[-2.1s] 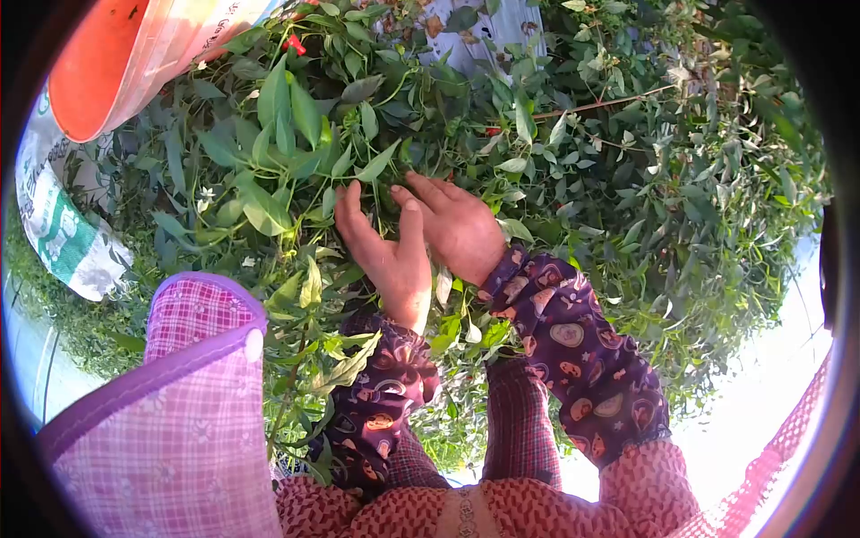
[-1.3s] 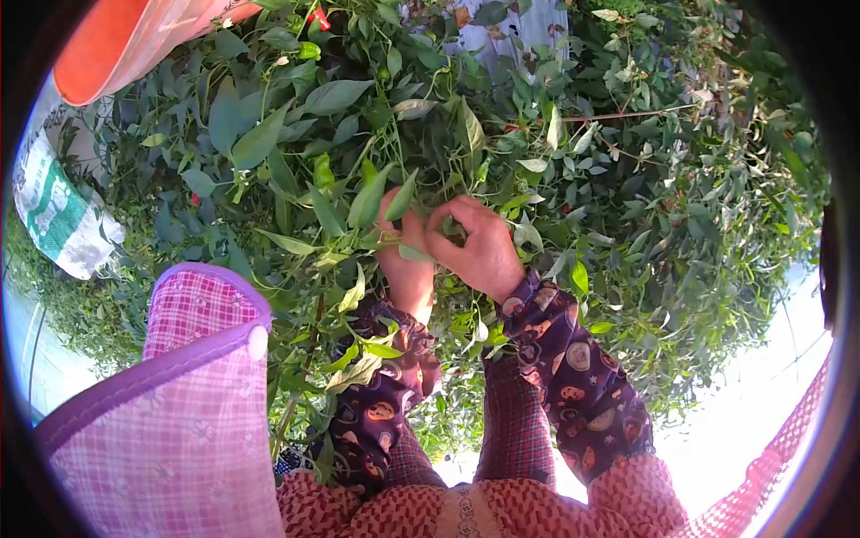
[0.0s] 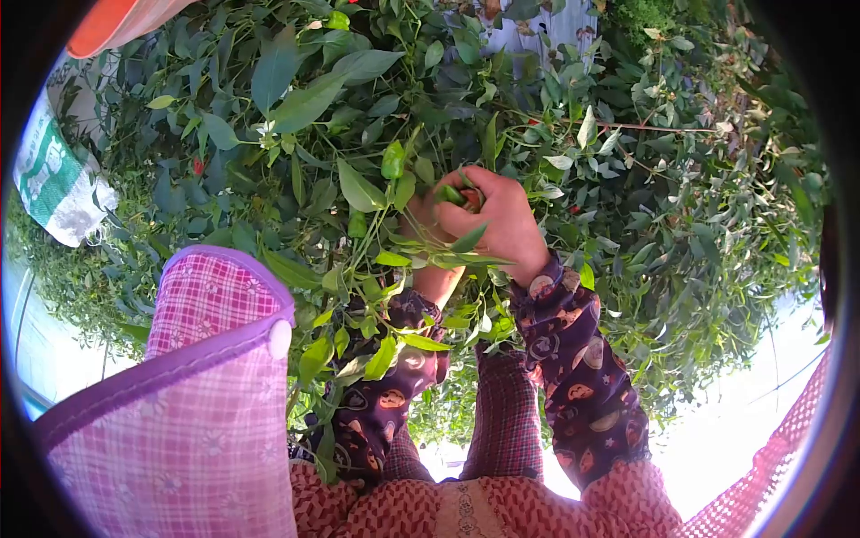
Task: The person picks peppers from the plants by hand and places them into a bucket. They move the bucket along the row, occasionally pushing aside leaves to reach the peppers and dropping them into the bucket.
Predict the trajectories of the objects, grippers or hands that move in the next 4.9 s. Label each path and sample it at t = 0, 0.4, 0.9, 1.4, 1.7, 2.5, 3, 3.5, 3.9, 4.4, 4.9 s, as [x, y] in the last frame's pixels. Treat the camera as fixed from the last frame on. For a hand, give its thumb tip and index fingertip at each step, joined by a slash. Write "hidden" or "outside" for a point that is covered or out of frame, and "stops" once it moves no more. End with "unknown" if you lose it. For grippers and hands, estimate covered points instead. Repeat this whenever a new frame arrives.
handful of green peppers: [457, 196] [529, 235] [508, 233] [484, 231] [503, 229] [446, 201] [570, 260] hidden hidden hidden hidden
leafy pepper plant: [376, 222] [380, 218] [362, 240] [382, 252] [389, 245] [391, 253] [396, 240] stops
left hand: [459, 242]/[452, 215] [472, 216]/[453, 201] [466, 229]/[443, 189] [469, 235]/[440, 188] [433, 203]/[442, 197] [452, 215]/[462, 204] [471, 225]/[468, 218] [474, 216]/[469, 196] [477, 223]/[472, 201] [488, 219]/[485, 206] [477, 222]/[476, 206]
right hand: [435, 216]/[441, 210] [499, 251]/[495, 241] [375, 250]/[379, 240] [466, 239]/[465, 223] [471, 235]/[473, 226] [442, 231]/[446, 203] [548, 267]/[560, 223] outside [435, 121]/[449, 100] [471, 50]/[462, 56] [448, 52]/[442, 59]

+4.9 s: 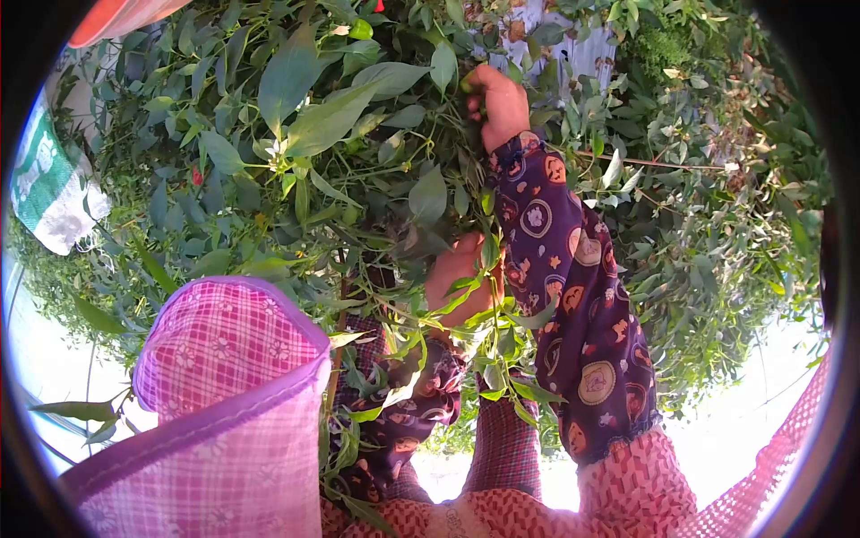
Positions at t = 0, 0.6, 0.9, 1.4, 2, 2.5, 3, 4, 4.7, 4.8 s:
handful of green peppers: hidden hidden [510, 83] outside [577, 162] hidden hidden hidden hidden hidden
leafy pepper plant: [417, 269] [417, 268] [410, 272] [412, 272] [424, 267] [437, 268] [407, 271] [409, 310] [388, 262] [398, 256]
left hand: [496, 258]/[495, 241] [471, 266]/[478, 256] [478, 251]/[486, 242] [488, 248]/[497, 237] [471, 244]/[477, 228] [484, 235]/[479, 216] [491, 236]/[480, 215] [474, 385]/[474, 358] [369, 311]/[360, 266] [383, 336]/[377, 286]
right hand: [474, 74]/[466, 80] [445, 60]/[455, 62] [511, 54]/[495, 54] [438, 18]/[450, 9] [585, 116]/[558, 106] outside [363, 17]/outside [432, 208]/[438, 203] [392, 330]/[405, 306] [403, 336]/[418, 322]

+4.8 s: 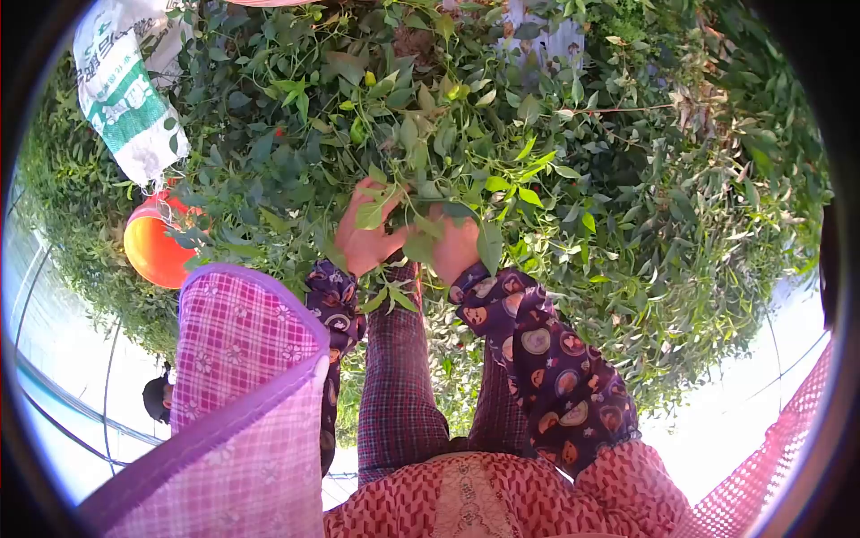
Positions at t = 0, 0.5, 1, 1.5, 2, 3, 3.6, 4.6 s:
handful of red and green peppers: hidden [435, 246] [348, 138] [382, 167] hidden hidden hidden hidden
leafy pepper plant: [419, 168] [401, 163] [380, 187] [399, 186] [412, 165] [309, 203] [385, 164] [387, 160]
left hand: [409, 225]/[405, 187] [416, 211]/[417, 201] [410, 216]/[414, 196] [438, 203]/[432, 182] [432, 206]/[427, 186] [330, 162]/[308, 149] [413, 141]/[413, 123] [407, 140]/[402, 128]
right hand: [423, 235]/[434, 224] [426, 226]/[423, 238] [347, 138]/[347, 128] [394, 173]/[392, 157] unknown

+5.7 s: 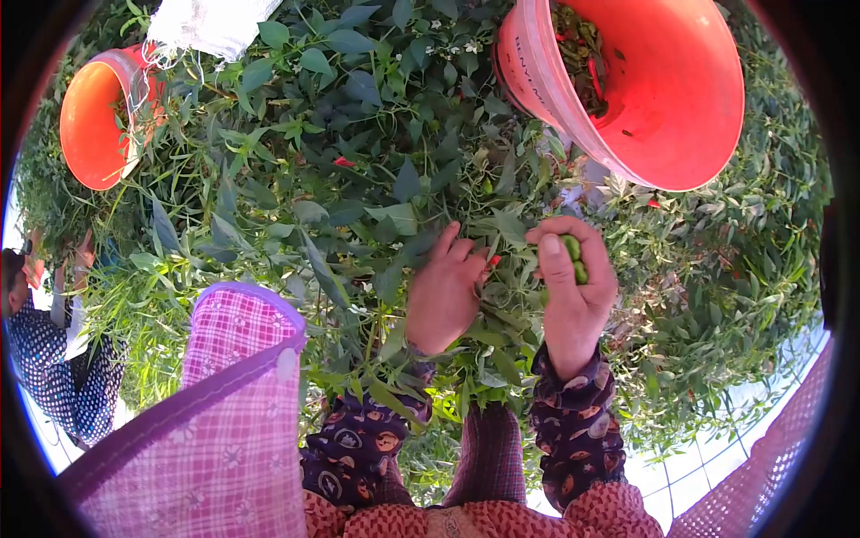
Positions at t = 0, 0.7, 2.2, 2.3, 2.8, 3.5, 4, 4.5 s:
leafy pepper plant: [410, 262] [360, 268] [370, 266] [371, 264] [367, 263] [365, 294] [374, 271] [370, 276]
left hand: [471, 283]/[482, 267] [492, 287]/[477, 247] [467, 283]/[462, 283] [468, 281]/[464, 271] [469, 277]/[465, 259] [460, 335]/[448, 305] [482, 275]/[469, 247] [465, 280]/[457, 261]
right hand: [548, 239]/[551, 223] [356, 83]/[354, 70] [385, 21]/[378, 18] [370, 23]/[378, 5] [349, 23]/[331, 26] [301, 96]/[305, 82] [365, 92]/[375, 89] [402, 110]/[427, 104]

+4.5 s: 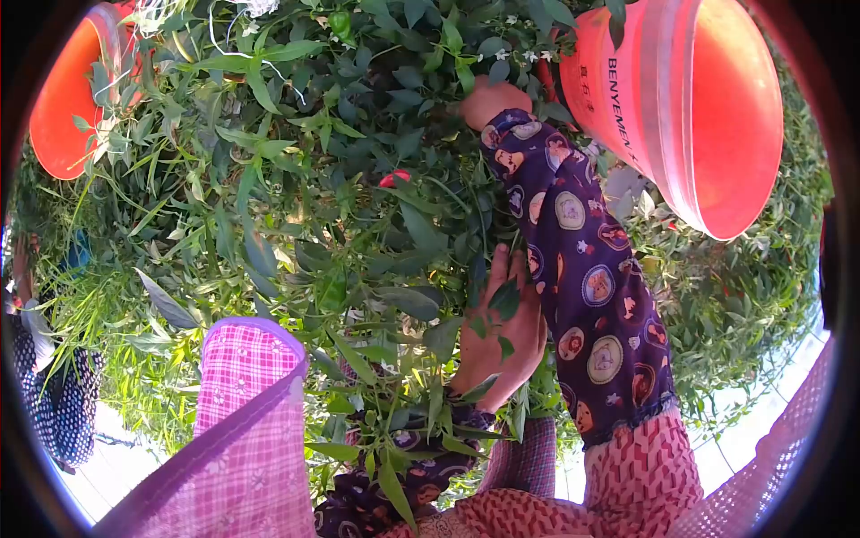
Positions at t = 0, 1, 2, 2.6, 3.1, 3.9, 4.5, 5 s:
handful of green peppers: hidden [367, 28] [742, 114] hidden hidden hidden hidden hidden
red chili pepper: [670, 224] [670, 224] [670, 224] [670, 224] [671, 219] [673, 337] [651, 323] hidden
leafy pepper plant: [423, 296] [412, 295] [464, 271] [516, 277] [517, 290] [525, 295] stops
left hand: [533, 305]/[525, 284] [550, 332]/[542, 293] [561, 315]/[557, 267] [599, 328]/[600, 301] [608, 338]/[610, 319] [613, 346]/[623, 319] [655, 332]/[648, 313] [645, 326]/[636, 315]
right hand: [453, 102]/[477, 99] [336, 36]/[382, 38] [759, 159]/[773, 155] [571, 326]/[580, 300] [686, 233]/[675, 226] [690, 347]/[702, 345] [679, 332]/[678, 322] [637, 231]/[642, 223]

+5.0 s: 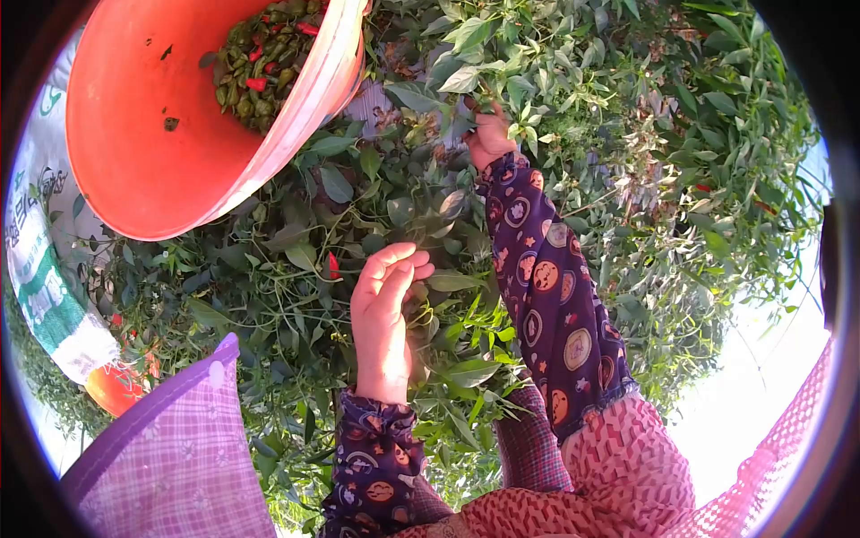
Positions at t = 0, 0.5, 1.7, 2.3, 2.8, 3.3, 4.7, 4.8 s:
handful of small green peppers: hidden [430, 158] hidden [520, 101] hidden hidden [398, 79] [402, 75]
left hand: [404, 261]/[411, 248] [393, 266]/[404, 250] [380, 267]/[392, 250] unknown
right hand: [476, 112]/[483, 95] [442, 136]/[426, 127] [371, 137]/[365, 143] [531, 72]/[521, 71] [499, 60]/[496, 59] [394, 133]/[386, 128] [401, 47]/[392, 52] [408, 44]/[396, 50]

